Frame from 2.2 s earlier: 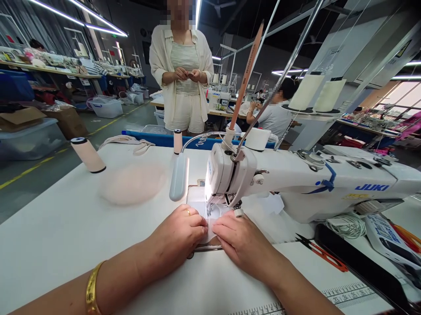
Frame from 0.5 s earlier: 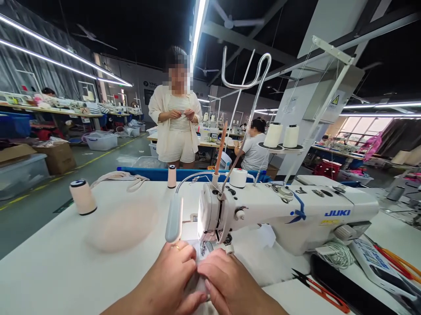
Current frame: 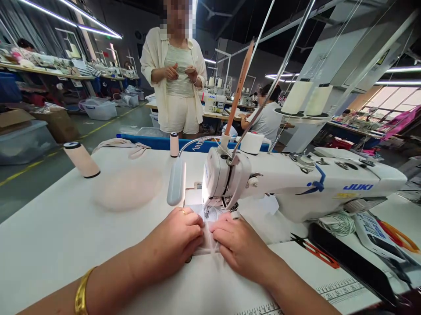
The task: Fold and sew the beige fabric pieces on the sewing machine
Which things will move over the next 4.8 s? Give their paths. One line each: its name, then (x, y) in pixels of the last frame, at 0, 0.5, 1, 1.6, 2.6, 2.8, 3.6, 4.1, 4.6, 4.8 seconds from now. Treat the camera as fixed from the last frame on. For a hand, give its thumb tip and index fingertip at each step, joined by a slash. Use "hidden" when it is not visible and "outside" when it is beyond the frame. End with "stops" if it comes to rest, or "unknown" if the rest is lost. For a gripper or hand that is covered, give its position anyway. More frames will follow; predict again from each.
sheer beige fabric piece: (208, 236) (208, 236) (208, 233) (207, 227) (205, 214) (202, 214) (178, 254) (188, 253) (194, 250) (196, 250)
left hand: (199, 233)/(199, 245) (203, 232)/(208, 238) (196, 240)/(207, 250) (198, 234)/(205, 246) (198, 217)/(204, 219) (196, 220)/(198, 211) (179, 228)/(177, 231) (191, 236)/(188, 226) (200, 232)/(198, 224) (206, 229)/(199, 233)
right hand: (223, 239)/(217, 247) (224, 238)/(216, 245) (224, 239)/(216, 247) (224, 240)/(217, 248) (226, 226)/(209, 216) (226, 227)/(209, 221) (190, 261)/(181, 252) (190, 255)/(205, 253) (209, 237)/(212, 242) (206, 239)/(210, 240)

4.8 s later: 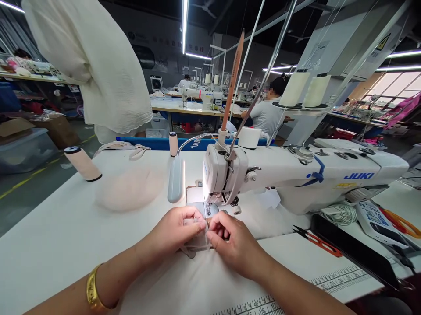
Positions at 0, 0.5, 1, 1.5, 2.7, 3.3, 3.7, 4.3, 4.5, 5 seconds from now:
sheer beige fabric piece: (199, 247) (202, 246) (204, 244) (206, 241) (203, 245) (209, 237) (209, 236) (208, 229) (208, 228) (207, 225)
left hand: (208, 226)/(201, 230) (212, 226)/(204, 234) (211, 228)/(206, 235) (210, 228)/(205, 236) (214, 231)/(208, 228) (202, 224)/(207, 227) (200, 227)/(206, 239) (202, 220)/(210, 225) (202, 220)/(210, 226) (194, 230)/(199, 242)
right hand: (209, 236)/(213, 236) (213, 227)/(214, 233) (212, 228)/(212, 230) (216, 225)/(216, 233) (216, 225)/(216, 235) (215, 221)/(217, 227) (219, 224)/(211, 229) (220, 220)/(214, 224) (220, 220)/(215, 226) (218, 228)/(215, 238)

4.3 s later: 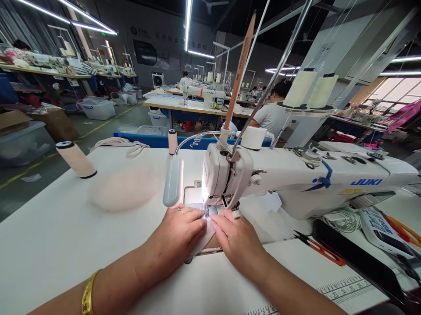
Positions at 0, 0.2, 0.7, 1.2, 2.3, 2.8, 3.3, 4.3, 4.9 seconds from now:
sheer beige fabric piece: (206, 233) (206, 231) (205, 228) (205, 221) (206, 226) (206, 224) (204, 219) (208, 229) (208, 226)
left hand: (200, 223)/(208, 228) (200, 223)/(208, 229) (191, 234)/(196, 246) (195, 220)/(203, 226) (197, 229)/(207, 238) (197, 225)/(205, 235) (198, 219)/(200, 229) (200, 233)/(210, 238) (201, 230)/(209, 238)
right hand: (219, 223)/(213, 227) (219, 224)/(214, 229) (217, 232)/(213, 243) (214, 221)/(210, 227) (226, 233)/(214, 240) (225, 231)/(211, 236) (224, 228)/(207, 228) (223, 238)/(213, 247) (226, 235)/(213, 241)

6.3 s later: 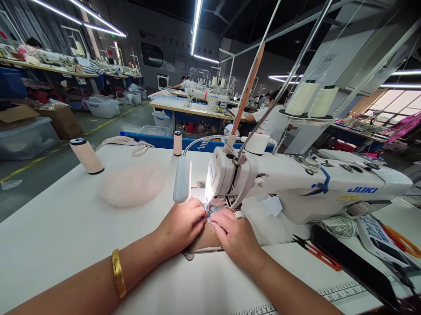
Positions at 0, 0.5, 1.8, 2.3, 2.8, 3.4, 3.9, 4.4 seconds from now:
sheer beige fabric piece: (208, 216) (208, 215) (201, 211) (196, 200) (181, 202) (122, 305) (62, 274) (122, 188)
left hand: (202, 216)/(203, 223) (201, 217)/(204, 226) (209, 195)/(203, 198) (199, 185)/(197, 186) (185, 174)/(184, 177) (135, 267)/(144, 254) (67, 222)/(88, 225) (102, 162)/(106, 164)
right hand: (219, 222)/(212, 226) (222, 225)/(213, 230) (220, 222)/(209, 212) (222, 226)/(207, 221) (228, 222)/(215, 216) (162, 283)/(157, 236) (86, 274)/(126, 247) (138, 165)/(143, 169)

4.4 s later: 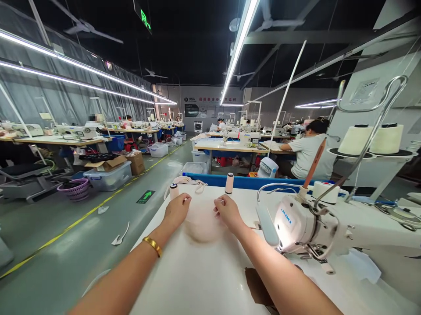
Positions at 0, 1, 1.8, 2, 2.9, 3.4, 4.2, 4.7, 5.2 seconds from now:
sheer beige fabric piece: hidden (348, 284) outside outside outside (302, 297) (306, 310) outside outside
right hand: (213, 201)/(216, 203) (320, 314)/(305, 299) outside outside outside (300, 300)/(314, 302) (316, 312)/outside (306, 289)/(311, 297) (302, 287)/(301, 284)

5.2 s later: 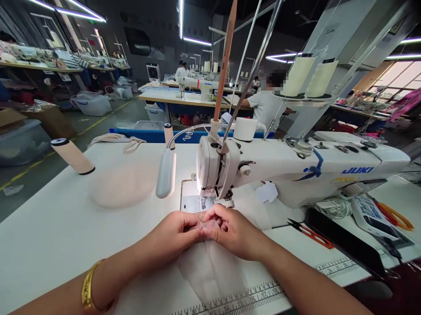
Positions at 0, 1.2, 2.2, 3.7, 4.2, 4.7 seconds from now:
sheer beige fabric piece: (209, 262) (208, 258) (208, 259) (210, 249) (207, 244) (206, 237)
left hand: (214, 228)/(200, 244) (214, 224)/(206, 222) (210, 222)/(200, 232) (201, 218)/(207, 217) (199, 224)/(203, 226) (195, 236)/(200, 238)
right hand: (204, 230)/(207, 226) (208, 222)/(209, 228) (210, 221)/(213, 227) (218, 213)/(206, 213) (211, 221)/(209, 225) (209, 239)/(211, 237)

